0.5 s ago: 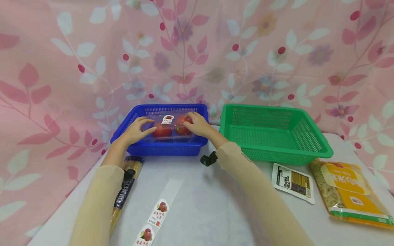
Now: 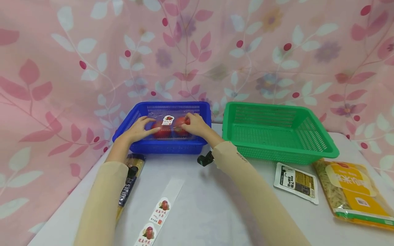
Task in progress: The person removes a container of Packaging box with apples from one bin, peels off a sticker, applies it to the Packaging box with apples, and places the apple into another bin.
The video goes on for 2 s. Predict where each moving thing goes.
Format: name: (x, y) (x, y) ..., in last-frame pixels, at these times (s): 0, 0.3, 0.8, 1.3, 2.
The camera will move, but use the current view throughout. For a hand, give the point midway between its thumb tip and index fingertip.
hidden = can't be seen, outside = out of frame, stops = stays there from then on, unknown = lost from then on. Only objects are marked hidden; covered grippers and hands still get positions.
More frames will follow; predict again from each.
right hand: (182, 123) (181, 125) (180, 125) (186, 126) (199, 127)

